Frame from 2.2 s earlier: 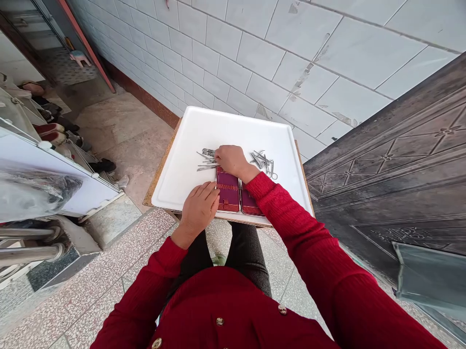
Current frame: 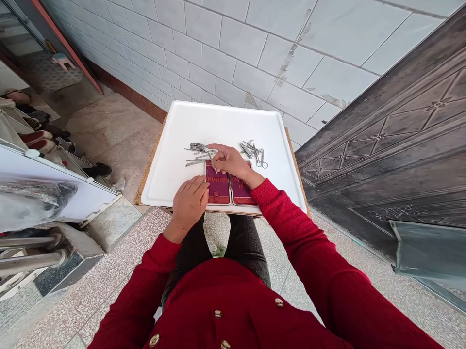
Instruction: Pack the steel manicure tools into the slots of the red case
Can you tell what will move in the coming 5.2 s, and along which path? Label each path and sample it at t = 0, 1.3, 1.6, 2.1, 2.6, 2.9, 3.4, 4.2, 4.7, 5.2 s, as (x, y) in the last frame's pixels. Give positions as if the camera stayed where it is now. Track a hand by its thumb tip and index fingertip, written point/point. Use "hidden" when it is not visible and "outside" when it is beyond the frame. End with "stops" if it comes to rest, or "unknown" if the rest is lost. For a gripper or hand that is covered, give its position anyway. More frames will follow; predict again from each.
slim steel manicure tool: (213, 163) (210, 171) (210, 172) (209, 175) stops
right hand: (213, 166)/(206, 151) (214, 163)/(207, 165) (213, 165)/(206, 166) (213, 167)/(205, 168) (212, 167)/(206, 168) (213, 167)/(206, 168) (209, 164)/(206, 167) (199, 160)/(200, 164) (198, 163)/(201, 166) (200, 164)/(201, 166)

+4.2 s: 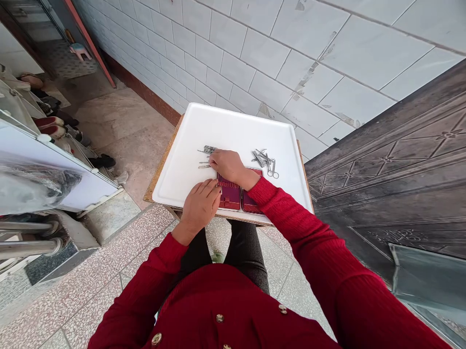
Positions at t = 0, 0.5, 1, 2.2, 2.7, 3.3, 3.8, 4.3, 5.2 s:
flat steel manicure tool: hidden hidden hidden hidden hidden (201, 165) (225, 172) stops
right hand: (212, 162)/(212, 167) (211, 165)/(212, 168) (213, 166)/(212, 168) (202, 162)/(204, 164) (206, 166)/(204, 166) (194, 158)/(193, 157) (221, 160)/(224, 157) stops

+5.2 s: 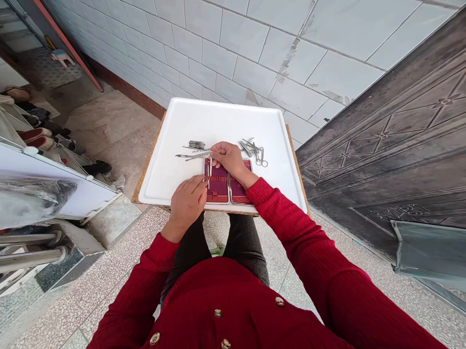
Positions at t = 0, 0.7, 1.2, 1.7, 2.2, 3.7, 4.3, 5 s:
flat steel manicure tool: (210, 166) (210, 165) (211, 162) (209, 149) (211, 146) hidden (209, 146) (209, 146)
slim steel manicure tool: hidden hidden hidden hidden hidden (194, 145) (212, 162) (210, 166)
right hand: (207, 153)/(211, 153) (206, 152)/(211, 153) (209, 146)/(215, 146) (209, 139)/(214, 138) (214, 143)/(214, 141) (188, 138)/(195, 141) (205, 148)/(208, 153) (207, 157)/(211, 153)

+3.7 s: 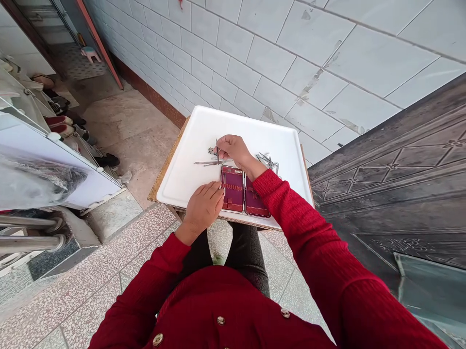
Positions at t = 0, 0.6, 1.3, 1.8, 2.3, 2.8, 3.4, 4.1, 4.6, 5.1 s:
slim steel manicure tool: (218, 151) (231, 170) (229, 173) (228, 175) (227, 182) stops
right hand: (211, 144)/(218, 147) (226, 155)/(228, 161) (225, 164)/(230, 161) (230, 165)/(228, 168) (229, 169)/(227, 175) (229, 170)/(225, 175) (230, 170)/(225, 175) (227, 151)/(234, 154) (231, 157)/(229, 154) (233, 153)/(236, 155)

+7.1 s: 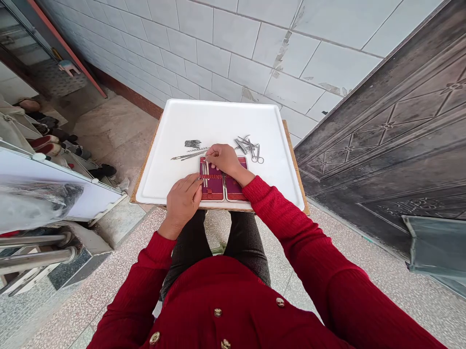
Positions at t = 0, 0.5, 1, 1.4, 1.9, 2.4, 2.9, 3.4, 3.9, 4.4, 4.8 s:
thin steel manicure pick: hidden (203, 150) (203, 150) (202, 150) (201, 151) (199, 152) (206, 154) (210, 161) (211, 165) stops
right hand: (208, 158)/(207, 160) (207, 161)/(206, 166) (209, 163)/(206, 169) (205, 149)/(203, 154) (205, 146)/(206, 152) (202, 148)/(202, 150) (206, 156)/(204, 152) (205, 153)/(210, 155) (204, 159)/(208, 152) (204, 159)/(209, 152) (209, 156)/(209, 157)

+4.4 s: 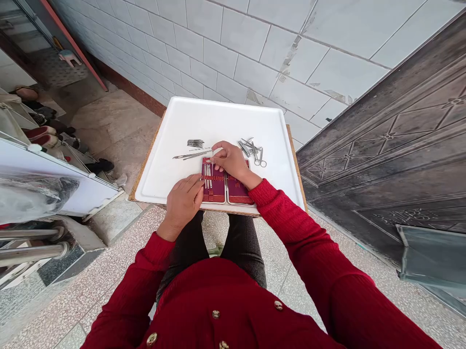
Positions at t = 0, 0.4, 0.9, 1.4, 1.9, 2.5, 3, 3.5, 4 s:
thin steel manicure pick: (212, 165) (212, 166) (212, 168) (211, 175) stops
thin steel manicure stick: (196, 150) (196, 150) (196, 150) (196, 150) (196, 150) (196, 150) (206, 145) (209, 151) (214, 162)
right hand: (207, 159)/(212, 153) (211, 157)/(211, 158) (214, 158)/(212, 162) (212, 164)/(209, 167) (214, 155)/(212, 159) (208, 146)/(208, 149) (213, 152)/(206, 148) (215, 164)/(202, 146) (212, 165)/(210, 152)

